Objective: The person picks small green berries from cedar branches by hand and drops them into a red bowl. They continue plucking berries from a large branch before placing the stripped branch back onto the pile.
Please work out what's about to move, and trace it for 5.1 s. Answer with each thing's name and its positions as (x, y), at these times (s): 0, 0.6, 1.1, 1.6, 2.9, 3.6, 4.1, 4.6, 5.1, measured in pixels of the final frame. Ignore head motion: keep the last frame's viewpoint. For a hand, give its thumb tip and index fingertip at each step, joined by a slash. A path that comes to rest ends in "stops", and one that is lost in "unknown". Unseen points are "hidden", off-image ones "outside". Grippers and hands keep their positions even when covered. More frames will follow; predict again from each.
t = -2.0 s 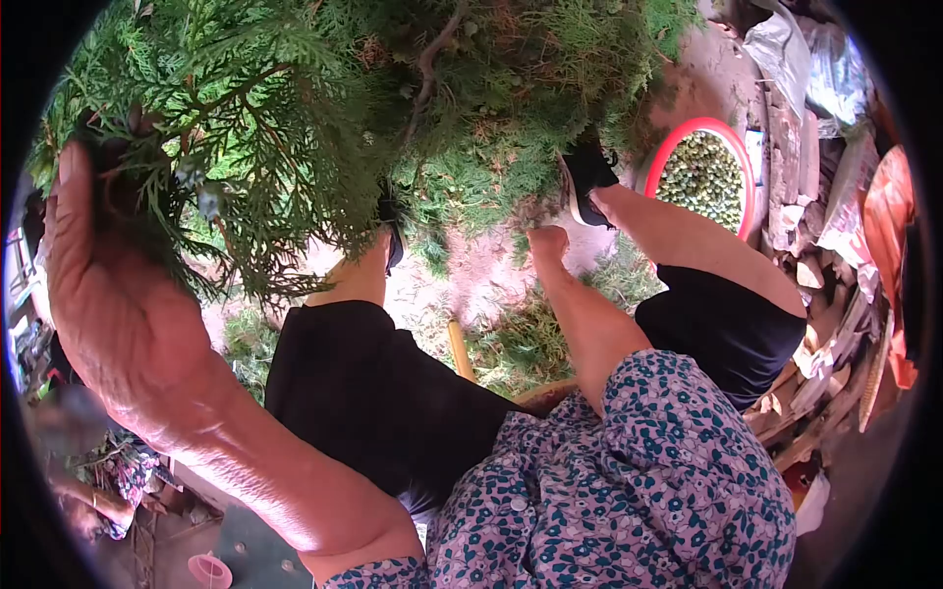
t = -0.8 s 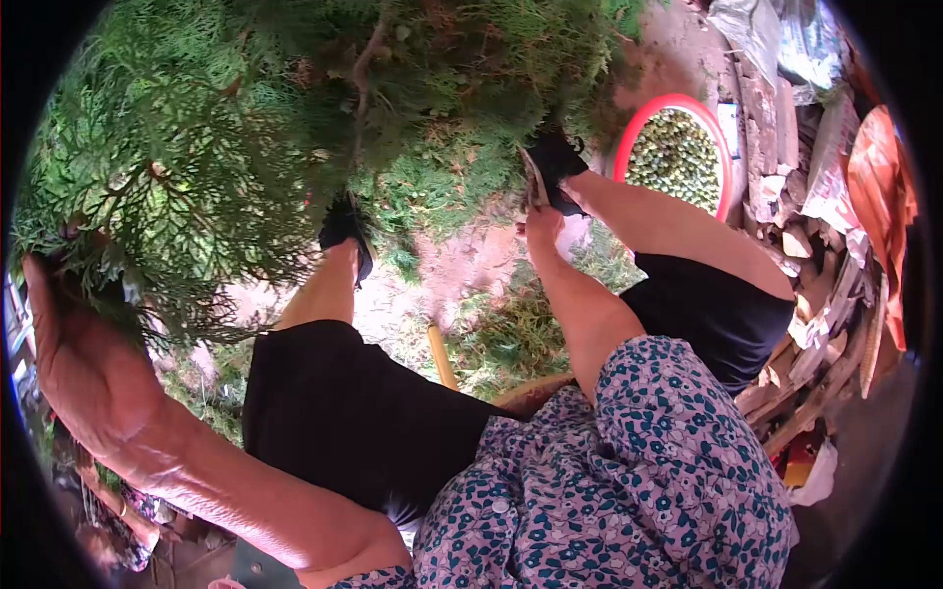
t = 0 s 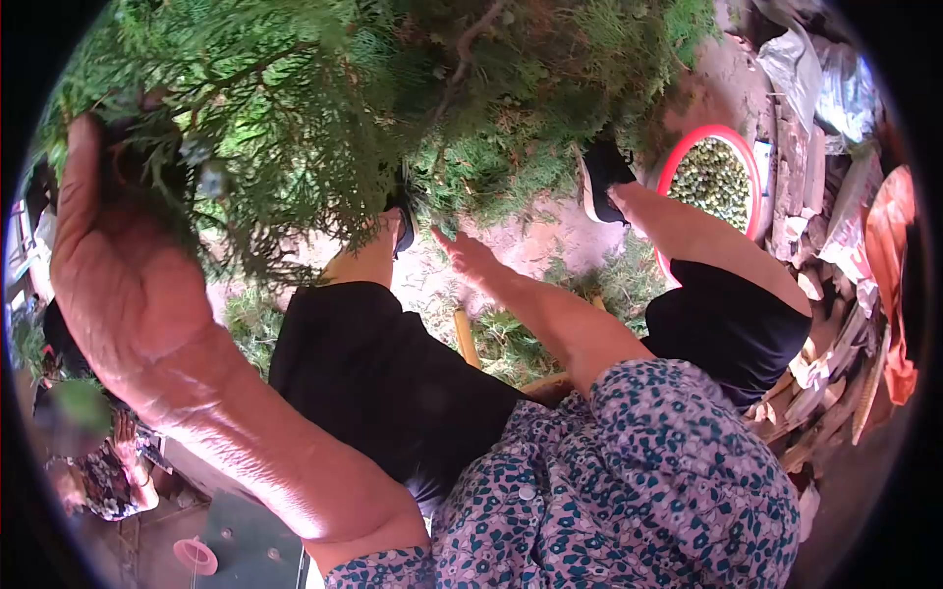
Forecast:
green cedar branch: (250, 133) (229, 143) (247, 141) (301, 114) outside outside (669, 76) (692, 93) (655, 115)
left hand: (78, 150)/(94, 122) (85, 157)/(96, 136) (80, 157)/(87, 137) (142, 82)/(136, 58) outside unknown
right hand: (459, 262)/(441, 233) (450, 237)/(445, 233) (498, 231)/(491, 235) (533, 128)/(508, 116) unknown

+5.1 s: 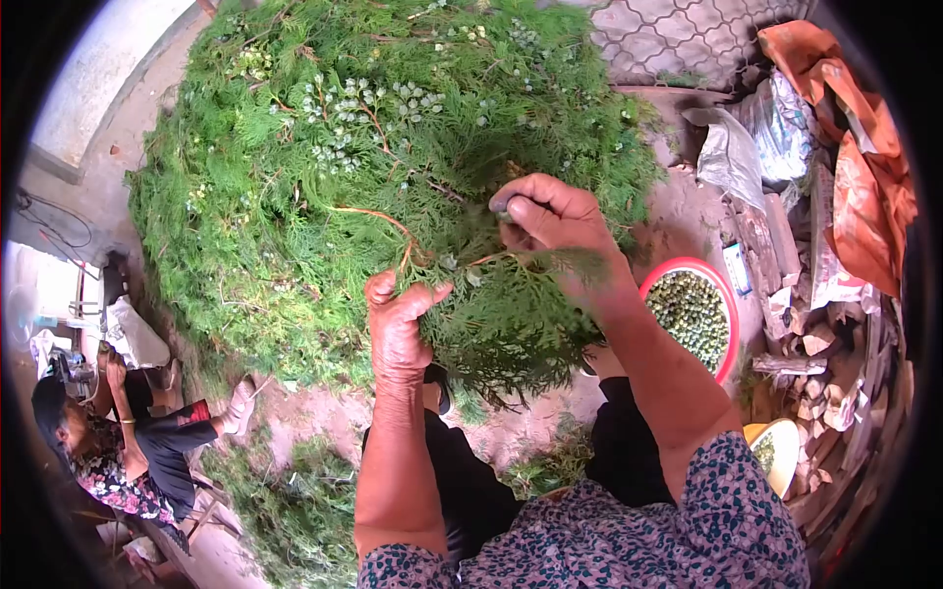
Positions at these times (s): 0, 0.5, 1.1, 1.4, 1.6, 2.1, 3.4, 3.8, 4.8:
green cedar branch: (498, 302) (501, 306) (502, 297) (493, 274) (495, 273) (486, 272) (363, 261) (366, 276) hidden
left hand: (440, 294)/(424, 289) (456, 295)/(427, 274) (458, 282)/(422, 262) (442, 257)/(424, 260) (452, 258)/(438, 247) (448, 256)/(441, 246) (315, 279)/(315, 264) (308, 294)/(305, 283) (257, 383)/(257, 369)
right hand: (507, 222)/(494, 218) (483, 257)/(469, 250) (495, 242)/(483, 229) (532, 198)/(524, 193) (491, 241)/(489, 245) (498, 233)/(490, 236) (745, 292)/(745, 292) (739, 282)/(737, 283) (521, 377)/(515, 374)

